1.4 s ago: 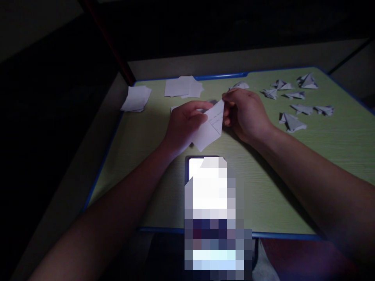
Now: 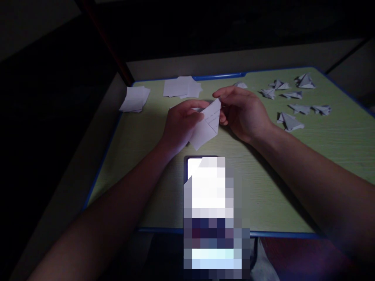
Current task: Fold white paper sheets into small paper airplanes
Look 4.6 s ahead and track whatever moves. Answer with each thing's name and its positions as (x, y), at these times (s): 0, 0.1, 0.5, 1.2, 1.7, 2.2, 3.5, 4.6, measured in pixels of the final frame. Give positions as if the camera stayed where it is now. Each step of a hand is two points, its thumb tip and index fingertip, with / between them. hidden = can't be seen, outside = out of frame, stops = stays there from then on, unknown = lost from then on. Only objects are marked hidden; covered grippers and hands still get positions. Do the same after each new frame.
right hand: (217, 94)/(219, 97) (217, 95)/(220, 96) (217, 98)/(219, 97) (217, 96)/(219, 99) (217, 93)/(220, 97) (217, 94)/(218, 99) (218, 97)/(224, 103) (218, 100)/(222, 99)

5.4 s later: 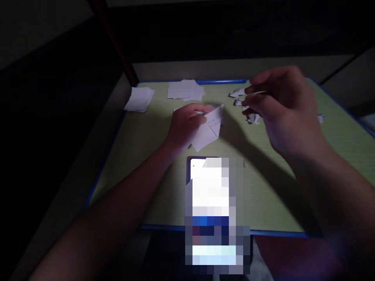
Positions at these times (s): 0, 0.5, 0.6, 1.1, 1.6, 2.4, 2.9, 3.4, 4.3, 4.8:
right hand: (241, 108)/(250, 95) (219, 224)/(223, 174) (220, 223)/(222, 174) (223, 222)/(224, 177) (222, 221)/(223, 178) (234, 217)/(231, 191) (246, 216)/(239, 197) (236, 219)/(230, 192) (229, 217)/(223, 189) (228, 216)/(222, 189)

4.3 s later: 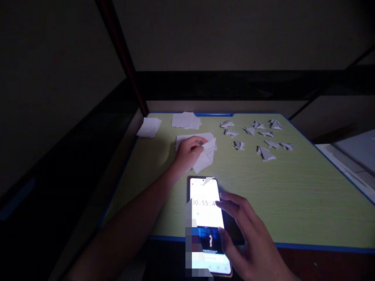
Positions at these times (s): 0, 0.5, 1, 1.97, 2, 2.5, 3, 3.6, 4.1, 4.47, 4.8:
partly folded white paper sheet: (204, 156) (205, 156) (205, 156) (206, 152) (206, 152) (205, 144) (209, 145) (217, 151) stops
left hand: (202, 149)/(207, 144) (202, 149)/(206, 144) (202, 148)/(207, 144) (203, 146)/(205, 137) (203, 145)/(205, 137) (201, 139)/(199, 139) (205, 141)/(200, 144) (204, 133)/(207, 134) (202, 134)/(206, 135) stops
right hand: (223, 230)/(217, 205) (222, 229)/(216, 204) (217, 234)/(215, 202) (232, 186)/(230, 169) (230, 178)/(230, 162) (208, 143)/(212, 146) (215, 141)/(219, 146) (217, 145)/(219, 146) (217, 147)/(215, 147) stops

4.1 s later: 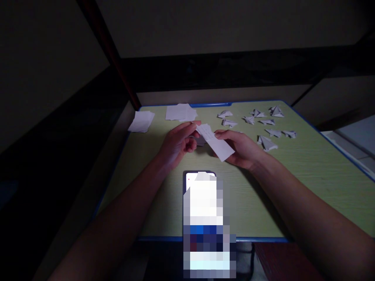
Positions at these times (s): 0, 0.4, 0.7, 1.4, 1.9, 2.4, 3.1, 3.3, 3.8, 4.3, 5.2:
left hand: (197, 124)/(201, 125) (195, 123)/(198, 125) (195, 123)/(199, 125) (192, 122)/(194, 126) (196, 123)/(193, 132) (193, 128)/(191, 133) (191, 130)/(189, 137) (191, 127)/(190, 134) (195, 129)/(192, 137) (193, 129)/(191, 135) (192, 128)/(190, 134)
right hand: (214, 137)/(211, 138) (213, 137)/(211, 137) (214, 137)/(211, 137) (214, 137)/(212, 136) (213, 139)/(215, 138) (215, 136)/(218, 137) stops

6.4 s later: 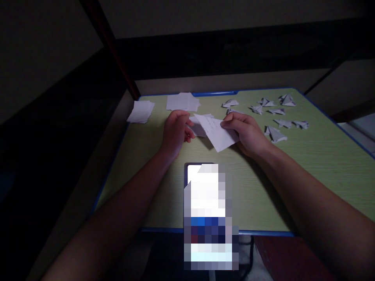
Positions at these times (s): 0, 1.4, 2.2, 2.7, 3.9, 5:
partly folded white paper sheet: (217, 132) (217, 132) (212, 129) (211, 130) (211, 131) (204, 131)
left hand: (189, 118)/(188, 116) (201, 122)/(198, 128) (197, 121)/(194, 124) (197, 120)/(196, 124) (197, 120)/(196, 123) (195, 123)/(193, 124)
right hand: (220, 125)/(226, 127) (219, 125)/(225, 128) (213, 221)/(218, 173) (213, 221)/(213, 177) (218, 221)/(216, 180) (220, 216)/(217, 180)

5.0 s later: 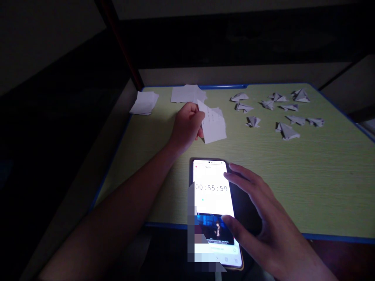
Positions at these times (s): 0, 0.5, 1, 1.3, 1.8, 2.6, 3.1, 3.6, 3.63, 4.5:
partly folded white paper sheet: (212, 124) (214, 124) (215, 131) (217, 134) (220, 135) (221, 134) (221, 132) (224, 126) (224, 126) (210, 125)
left hand: (202, 116)/(200, 116) (205, 111)/(202, 118) (209, 111)/(205, 118) (208, 114)/(204, 120) (204, 108)/(203, 116) (205, 110)/(201, 117) (202, 109)/(198, 116) (204, 106)/(203, 117) (206, 106)/(204, 119) (206, 115)/(204, 119)
right hand: (226, 214)/(225, 177) (245, 151)/(242, 133) (212, 121)/(220, 129) (211, 126)/(225, 134) (215, 128)/(224, 135) (216, 127)/(222, 134) (217, 126)/(224, 133) (221, 120)/(228, 129) (221, 120)/(229, 128) (220, 213)/(228, 164)

